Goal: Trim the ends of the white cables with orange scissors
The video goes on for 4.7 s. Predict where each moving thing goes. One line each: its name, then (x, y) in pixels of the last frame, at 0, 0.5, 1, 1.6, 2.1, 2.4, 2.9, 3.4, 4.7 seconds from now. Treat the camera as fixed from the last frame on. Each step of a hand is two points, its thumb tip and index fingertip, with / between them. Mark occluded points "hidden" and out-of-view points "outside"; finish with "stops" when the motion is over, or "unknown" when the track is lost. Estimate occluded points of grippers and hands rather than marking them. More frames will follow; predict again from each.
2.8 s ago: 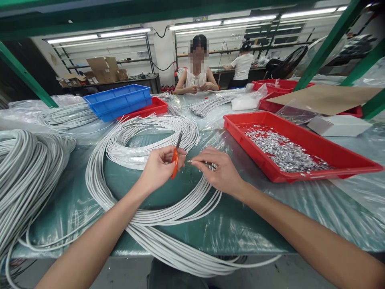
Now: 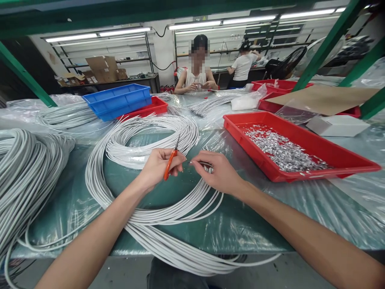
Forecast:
orange-handled scissors: (172, 158) (175, 161) (175, 159) (175, 163) (169, 155) (169, 154) (165, 155) stops
white cable: (206, 214) (203, 214) (203, 212) (203, 212) (203, 212) (203, 212) (203, 211) (209, 248) hidden
left hand: (189, 159)/(184, 165) (191, 162)/(187, 168) (184, 159)/(180, 164) (193, 164)/(184, 171) (185, 155)/(178, 160) (183, 155)/(174, 162) (180, 152)/(172, 161) (177, 150)/(171, 159) (180, 152)/(174, 157)
right hand: (194, 163)/(192, 169) (190, 164)/(186, 159) (201, 150)/(199, 140) (190, 163)/(187, 166) (249, 117)/(246, 117) (281, 127)/(281, 130) (205, 159)/(220, 166) (249, 156)/(256, 167) (216, 169)/(223, 171)

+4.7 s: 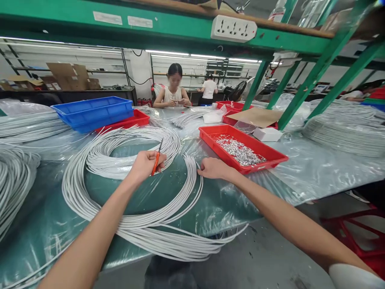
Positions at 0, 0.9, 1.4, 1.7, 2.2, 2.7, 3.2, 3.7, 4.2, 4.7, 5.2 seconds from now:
orange-handled scissors: (157, 159) (160, 162) (168, 169) (170, 171) (171, 171) (171, 171) (171, 172) (171, 172) (171, 173) (169, 174) (167, 161)
white cable: (189, 209) (195, 205) (194, 205) (197, 203) (197, 201) (197, 201) (196, 203) stops
left hand: (170, 157)/(164, 162) (171, 161)/(164, 166) (176, 169)/(164, 174) (180, 171)/(170, 177) (182, 171)/(171, 178) (181, 170)/(172, 178) (184, 171)/(174, 180) (183, 170)/(173, 179) (183, 172)/(173, 179) (185, 170)/(180, 182) (182, 161)/(177, 163)
right hand: (197, 170)/(203, 171) (196, 153)/(193, 156) (182, 154)/(185, 164) (183, 154)/(181, 163) (184, 155)/(182, 164) (184, 156)/(185, 165) (184, 157)/(182, 163) (184, 154)/(180, 163) (182, 158)/(181, 165) (185, 158)/(182, 161) (183, 162)/(180, 169)

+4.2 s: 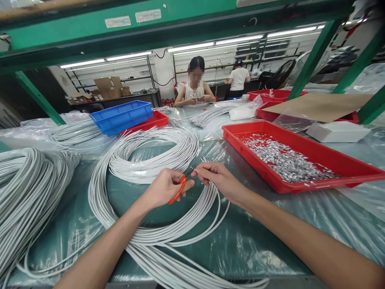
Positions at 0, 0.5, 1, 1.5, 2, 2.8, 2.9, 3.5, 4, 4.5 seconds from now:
orange-handled scissors: (182, 185) (178, 187) (176, 171) (175, 174) (183, 180) (183, 182) (183, 182) (183, 188) (177, 172) (176, 176)
left hand: (196, 185)/(185, 193) (198, 184)/(192, 198) (193, 173)/(188, 174) (192, 169)/(186, 183) (196, 181)/(189, 185) (195, 183)/(186, 191) (195, 183)/(186, 191) (199, 188)/(188, 200) (193, 174)/(187, 178) (193, 175)/(186, 187)
right hand: (194, 168)/(193, 177) (199, 169)/(196, 171) (195, 174)/(192, 182) (192, 174)/(190, 181) (201, 161)/(197, 168) (197, 165)/(198, 175) (198, 164)/(198, 174) (201, 169)/(202, 176) (193, 174)/(193, 180) (193, 176)/(192, 183)

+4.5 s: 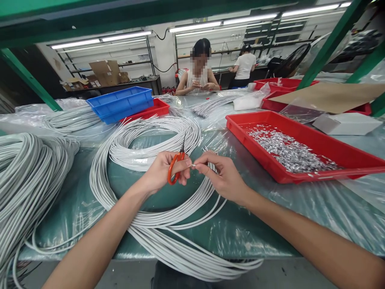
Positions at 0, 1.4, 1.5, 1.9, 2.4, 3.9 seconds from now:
white cable: (209, 218) (212, 222) (215, 220) stops
left hand: (196, 163)/(188, 174) (197, 170)/(191, 170) (201, 172)/(193, 176) (198, 170)/(192, 178) (193, 167)/(187, 170) (196, 166)/(191, 170)
right hand: (196, 164)/(195, 171) (191, 165)/(192, 171) (193, 168)/(194, 175) (198, 171)/(197, 179) (203, 151)/(197, 158) (196, 169)/(196, 178)

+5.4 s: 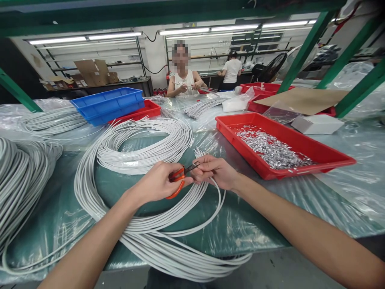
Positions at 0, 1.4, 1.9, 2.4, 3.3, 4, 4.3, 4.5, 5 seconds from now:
orange-handled scissors: (180, 177) (176, 176) (170, 162) (171, 167) (174, 168) (174, 167) (172, 166) (173, 167) (168, 159)
left hand: (188, 181)/(172, 182) (193, 176)/(180, 186) (188, 163)/(182, 166) (187, 171)/(183, 173) (184, 169)/(183, 171) (181, 169)/(180, 172) (182, 167)/(178, 172) (182, 167)/(178, 172) (181, 159)/(173, 167)
right hand: (196, 168)/(199, 175) (193, 158)/(193, 164) (189, 164)/(186, 170) (187, 168)/(186, 176) (186, 166)/(186, 176) (186, 167)/(184, 172) (185, 167)/(182, 172) (185, 167)/(182, 171) (188, 159)/(185, 162)

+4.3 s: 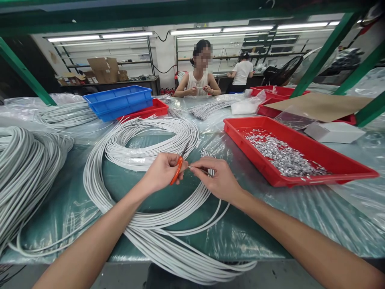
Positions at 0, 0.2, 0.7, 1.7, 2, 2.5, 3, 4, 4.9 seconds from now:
orange-handled scissors: (179, 165) (180, 166) (176, 158) (174, 158) (176, 159) (175, 166) stops
white cable: (212, 224) (212, 223) (213, 224) (251, 278) (221, 252) hidden hidden hidden hidden
white cable: (208, 220) (208, 220) (208, 220) (208, 220) (208, 220) (208, 220) (208, 220) (208, 220) (192, 219)
left hand: (189, 167)/(185, 171) (189, 167)/(184, 172) (188, 159)/(180, 166) (184, 158)/(177, 164) (187, 160)/(181, 165) (194, 166)/(183, 173) (190, 161)/(181, 169) (189, 162)/(180, 169) (186, 163)/(170, 169)
right hand: (193, 168)/(189, 172) (192, 167)/(188, 171) (195, 160)/(192, 162) (333, 243)/(316, 240) (269, 251)/(265, 259) (214, 221)/(219, 228) (188, 164)/(186, 167) (229, 154)/(239, 160) (195, 153)/(195, 159)

